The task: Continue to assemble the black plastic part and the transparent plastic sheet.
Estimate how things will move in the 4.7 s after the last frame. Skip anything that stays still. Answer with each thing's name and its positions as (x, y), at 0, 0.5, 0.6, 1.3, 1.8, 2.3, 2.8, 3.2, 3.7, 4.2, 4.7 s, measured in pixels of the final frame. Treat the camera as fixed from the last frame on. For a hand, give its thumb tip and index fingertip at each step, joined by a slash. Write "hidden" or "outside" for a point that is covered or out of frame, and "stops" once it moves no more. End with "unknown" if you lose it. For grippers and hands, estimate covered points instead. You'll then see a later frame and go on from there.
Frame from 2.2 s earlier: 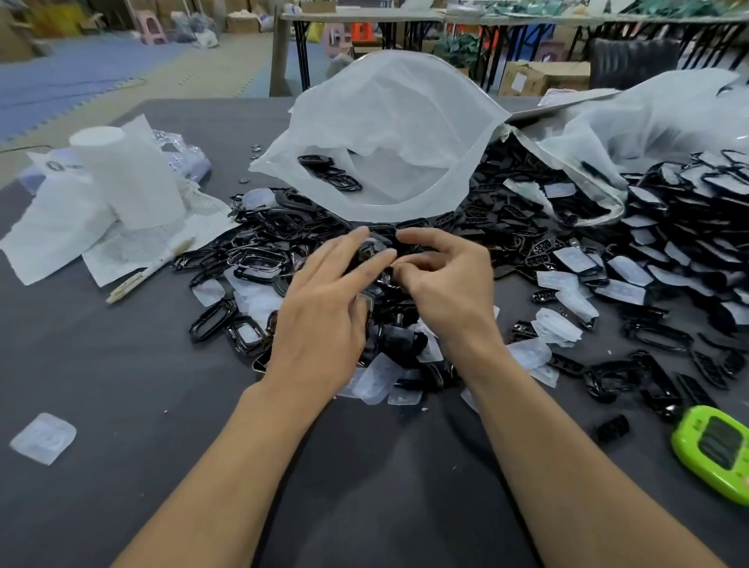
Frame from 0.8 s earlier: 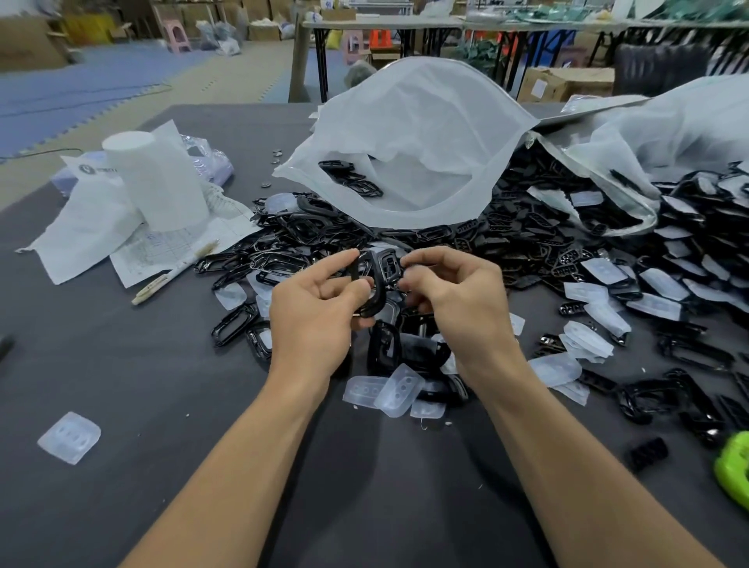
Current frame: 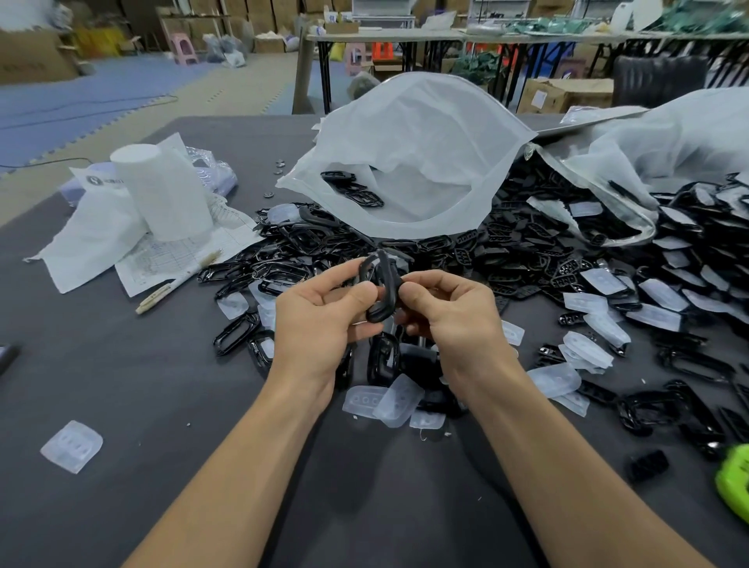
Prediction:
black plastic oval frame: (378, 287) (380, 284) (384, 285) (385, 285) (375, 282) (392, 303) (307, 286) (296, 286) (336, 308) (344, 309) (363, 312)
small black plastic button insert: (393, 285) (383, 286) (385, 286) (387, 285) (375, 282) (338, 284) (307, 286) (296, 286) (336, 308) (345, 309) hidden
transparent plastic sheet: hidden hidden hidden hidden hidden hidden hidden hidden (384, 288) (405, 264) (376, 297)
left hand: (372, 285)/(372, 260) (377, 285)/(368, 277) (382, 290)/(374, 288) (384, 291)/(392, 289) (373, 290)/(376, 289) (381, 273)/(386, 296) (301, 289)/(316, 278) (288, 286)/(300, 264) (335, 308)/(355, 271) (336, 307)/(331, 268) (363, 302)/(372, 282)
right hand: (400, 290)/(399, 287) (384, 306)/(381, 293) (386, 305)/(385, 294) (387, 301)/(385, 289) (382, 297)/(381, 302) (385, 309)/(389, 308) (380, 301)/(354, 293) (366, 301)/(352, 310) (392, 272)/(389, 297) (413, 261)/(405, 278) (369, 287)/(376, 288)

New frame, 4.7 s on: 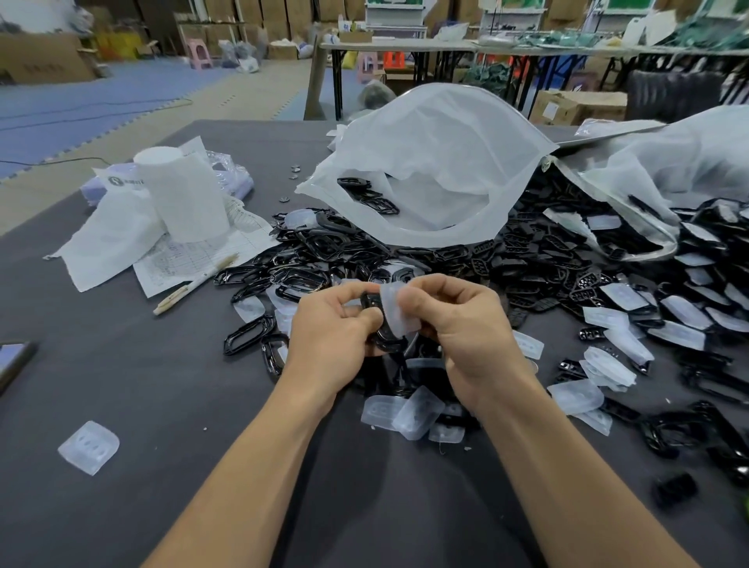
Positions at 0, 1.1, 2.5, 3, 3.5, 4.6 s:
black plastic oval frame: (382, 322) (390, 318) (396, 309) (401, 312) stops
left hand: (382, 312)/(392, 292) (382, 315)/(400, 292) (373, 326)/(390, 306) (380, 334)/(397, 316) (385, 325)/(397, 314) (385, 305)/(397, 306)
right hand: (390, 297)/(399, 299) (389, 305)/(404, 307) (409, 314)/(396, 295) (411, 304)/(397, 291) (417, 305)/(403, 295) (406, 317)/(395, 294)

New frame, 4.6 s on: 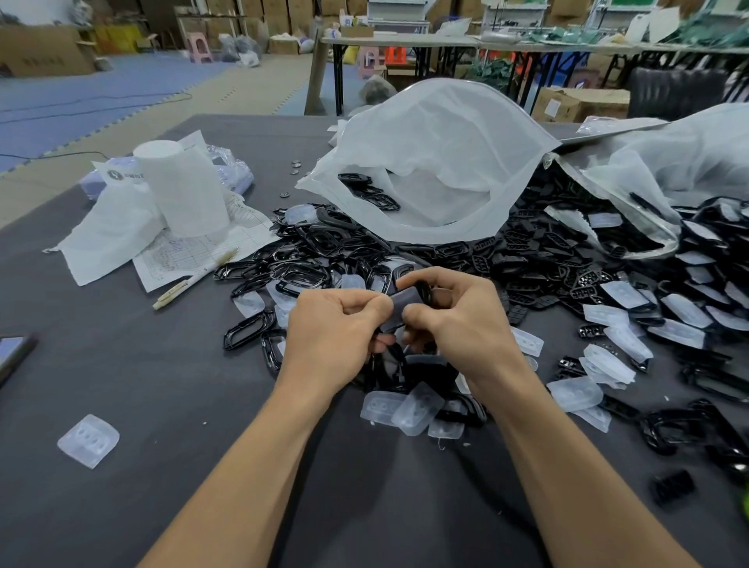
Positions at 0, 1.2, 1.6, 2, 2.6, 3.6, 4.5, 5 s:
black plastic oval frame: (404, 306) (402, 313) (404, 306) (403, 310) (406, 310) (407, 314) (407, 312) (642, 305)
transparent plastic sheet: (401, 306) (402, 313) (403, 306) (402, 310) (402, 310) (403, 314) (404, 311) (636, 303)
left hand: (386, 300)/(398, 301) (389, 306)/(404, 310) (387, 312)/(404, 315) (386, 329)/(405, 321) (372, 324)/(399, 316) (388, 300)/(403, 311) (378, 320)/(397, 326) (382, 300)/(391, 294)
right hand: (406, 313)/(396, 289) (415, 305)/(401, 296) (425, 308)/(410, 286) (425, 309)/(410, 283) (414, 326)/(394, 293) (409, 333)/(392, 299) (404, 335)/(393, 299) (631, 325)/(629, 291)

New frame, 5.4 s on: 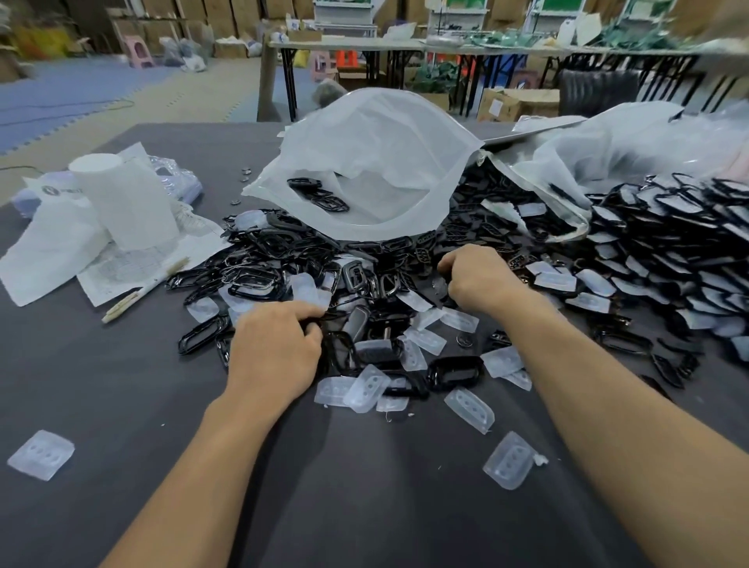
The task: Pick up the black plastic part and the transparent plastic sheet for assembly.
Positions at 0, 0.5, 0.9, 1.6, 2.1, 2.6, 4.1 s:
black plastic oval frame: hidden (298, 289) (324, 291) (334, 280) (348, 287) (357, 285) (244, 264)
small black plastic button insert: hidden hidden (382, 285) (357, 290) (353, 285) (357, 283) (244, 264)
left hand: (310, 321)/(326, 309) (296, 288)/(301, 274) (313, 288)/(328, 280) (322, 279)/(337, 282) (336, 286)/(342, 286) (355, 300)/(349, 295) (245, 278)/(236, 269)
right hand: (463, 281)/(438, 272) (438, 293)/(411, 285) (387, 279)/(378, 280) (364, 287)/(357, 282) (354, 295)/(345, 288) (358, 297)/(359, 276) (344, 288)/(336, 286)

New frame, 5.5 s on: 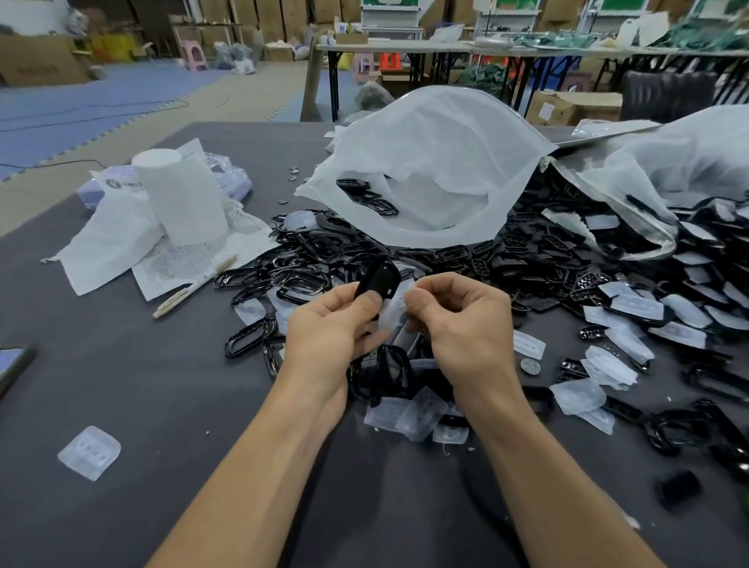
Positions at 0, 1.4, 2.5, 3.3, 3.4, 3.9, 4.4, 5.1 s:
black plastic oval frame: (377, 285) (398, 293) (407, 300) (414, 303) (410, 300) (399, 315) (393, 316) (398, 309)
transparent plastic sheet: (396, 307) (399, 296) (406, 296) (414, 303) (410, 299) (399, 315) (392, 316) (396, 308)
left hand: (377, 299)/(379, 294) (410, 292)/(401, 295) (398, 303)/(405, 294) (403, 305)/(410, 300) (399, 301)/(406, 298) (393, 297)/(393, 276) (378, 294)/(378, 288) (381, 303)/(381, 295)
right hand: (406, 293)/(407, 299) (412, 278)/(419, 289) (415, 290)/(414, 285) (422, 281)/(416, 292) (422, 288)/(412, 294) (402, 321)/(394, 318) (396, 319)/(387, 312) (396, 307)/(394, 293)

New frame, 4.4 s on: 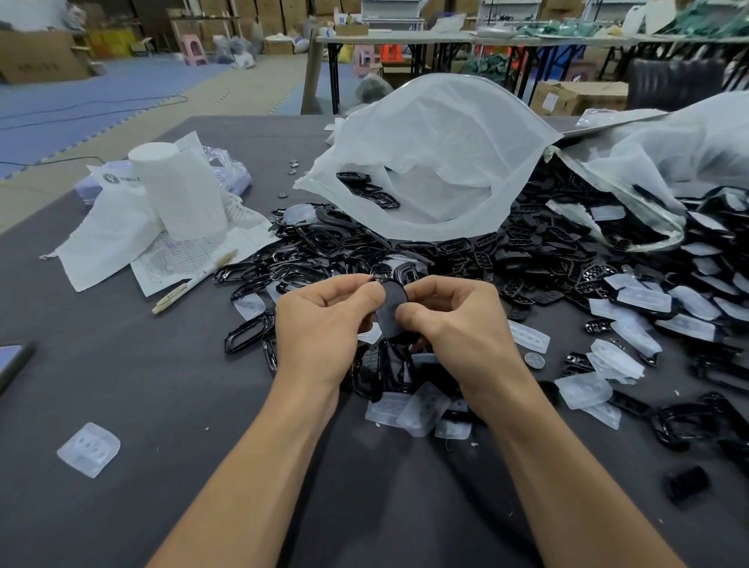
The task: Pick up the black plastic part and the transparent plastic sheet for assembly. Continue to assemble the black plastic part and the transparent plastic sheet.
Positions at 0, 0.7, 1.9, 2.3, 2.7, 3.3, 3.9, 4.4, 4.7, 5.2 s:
black plastic oval frame: (394, 309) (400, 302) (412, 311) (605, 306) (621, 307) (646, 308) stops
transparent plastic sheet: (393, 309) (398, 301) (409, 311) (597, 303) (615, 304) (644, 306) stops
black plastic oval frame: hidden hidden hidden hidden hidden hidden (337, 297) (374, 283) (373, 281) (400, 308)
small black plastic button insert: hidden hidden hidden hidden hidden (445, 286) (409, 282) (400, 290) (398, 291) (419, 300)
left hand: (379, 288)/(379, 282) (383, 296)/(383, 289) (390, 316)/(400, 306) (398, 306)/(406, 305) (379, 318)/(390, 301) (362, 294)/(367, 292) (331, 300)/(337, 265) (369, 304)/(372, 257) (367, 291)/(363, 254) (391, 326)/(428, 273)
right hand: (398, 313)/(388, 305) (397, 300)/(396, 286) (396, 326)/(391, 286) (591, 320)/(577, 293) (551, 289)/(519, 274) (453, 285)/(447, 283) (416, 302)/(415, 281) (408, 303)/(409, 291) (413, 298)/(407, 288) (425, 291)/(411, 288)

